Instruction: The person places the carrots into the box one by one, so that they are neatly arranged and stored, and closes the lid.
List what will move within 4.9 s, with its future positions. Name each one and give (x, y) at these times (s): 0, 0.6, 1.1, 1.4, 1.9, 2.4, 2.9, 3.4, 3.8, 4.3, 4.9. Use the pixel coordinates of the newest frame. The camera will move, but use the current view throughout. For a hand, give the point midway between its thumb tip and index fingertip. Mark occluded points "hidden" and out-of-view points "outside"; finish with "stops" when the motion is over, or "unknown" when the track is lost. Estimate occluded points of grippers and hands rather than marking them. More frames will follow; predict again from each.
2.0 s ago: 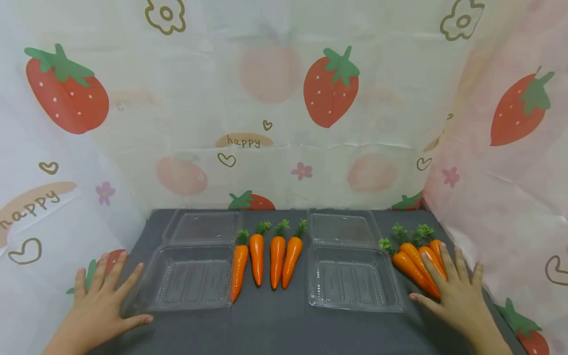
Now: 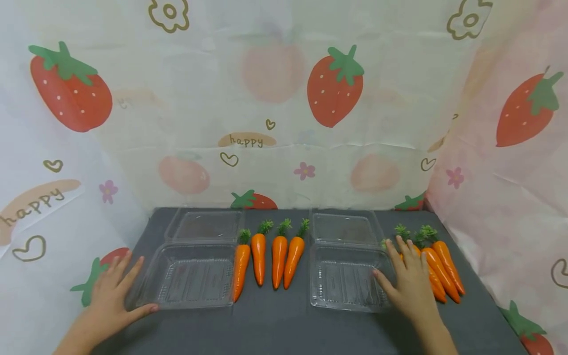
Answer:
right hand: (369, 251) (356, 246) (341, 239) (331, 235) (311, 231) (288, 236) (271, 241) (259, 246) (255, 250) stops

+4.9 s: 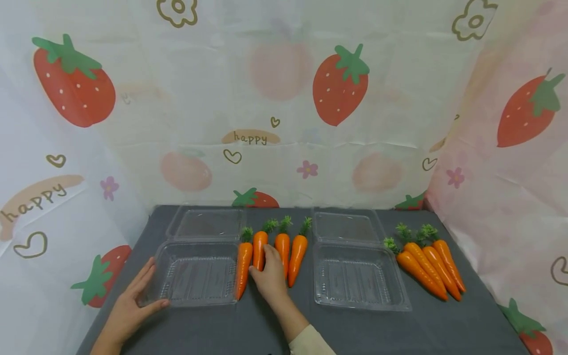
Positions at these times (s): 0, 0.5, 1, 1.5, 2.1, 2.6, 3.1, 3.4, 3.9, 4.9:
orange toy carrot: (259, 251) (260, 248) (259, 244) (260, 241) (255, 237) (244, 240) (227, 249) (217, 256) (205, 267) (191, 288)
right hand: (256, 249) (259, 247) (261, 245) (263, 243) (258, 240) (251, 243) (238, 249) (231, 254) (221, 261) (211, 275)

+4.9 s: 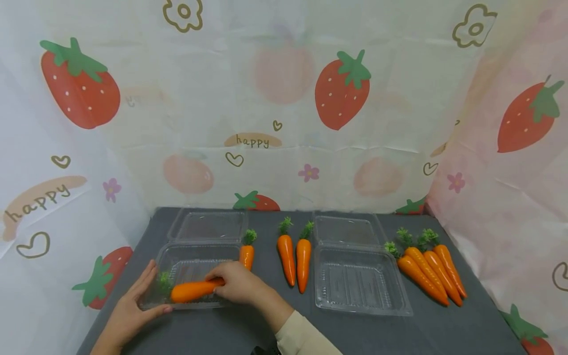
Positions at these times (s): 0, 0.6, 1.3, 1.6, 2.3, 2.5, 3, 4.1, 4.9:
right hand: (211, 277) (209, 283) (208, 287) (206, 282) (223, 263) (235, 258) (248, 254) (250, 254) (247, 250)

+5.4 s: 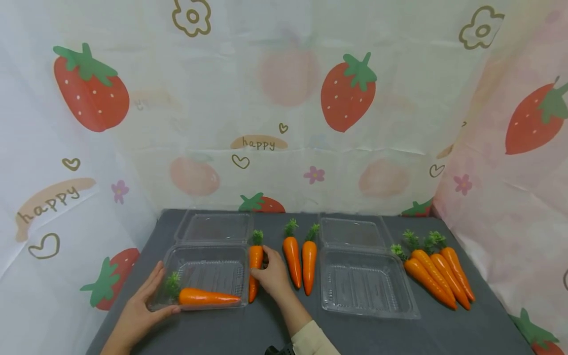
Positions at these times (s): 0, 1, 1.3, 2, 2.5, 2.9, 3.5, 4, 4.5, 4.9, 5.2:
orange toy carrot: (256, 265) (265, 256) (267, 255) (265, 257) (253, 254) (240, 255) (227, 261) (219, 266) (212, 273) (208, 277) (208, 276)
right hand: (257, 252) (263, 250) (267, 249) (263, 248) (253, 247) (242, 249) (229, 256) (222, 261) (215, 266) (211, 269) (211, 269)

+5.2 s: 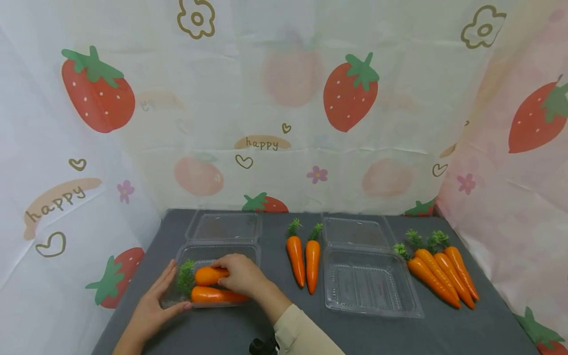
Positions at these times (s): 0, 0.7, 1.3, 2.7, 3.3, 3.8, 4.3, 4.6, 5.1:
orange toy carrot: (213, 276) (214, 278) (214, 280) (230, 278) stops
clear plastic clamshell box: (218, 261) (219, 262) (219, 262) (220, 262) (222, 261) (228, 261) (234, 259) stops
left hand: (189, 277) (189, 276) (189, 276) (189, 276) (192, 276) (197, 276) (202, 275) stops
right hand: (215, 268) (217, 269) (217, 270) (235, 263) (248, 258) (263, 250) (275, 246) (280, 245) (287, 245)

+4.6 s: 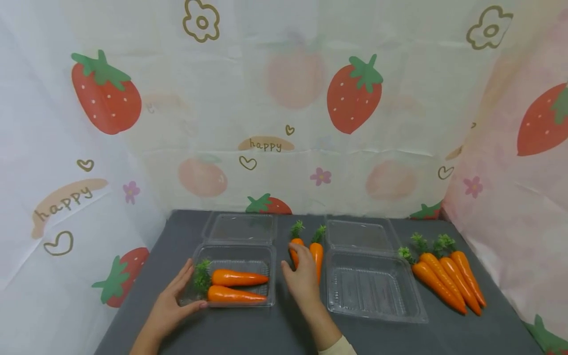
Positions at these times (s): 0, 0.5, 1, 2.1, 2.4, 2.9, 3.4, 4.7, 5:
orange toy carrot: (295, 252) (296, 255) (294, 254) (285, 254) (287, 253) (289, 249) (288, 245) (278, 245) (264, 248)
right hand: (283, 247) (290, 247) (290, 252) (290, 256) (292, 256) (293, 253) (296, 245) (300, 238) (287, 239)

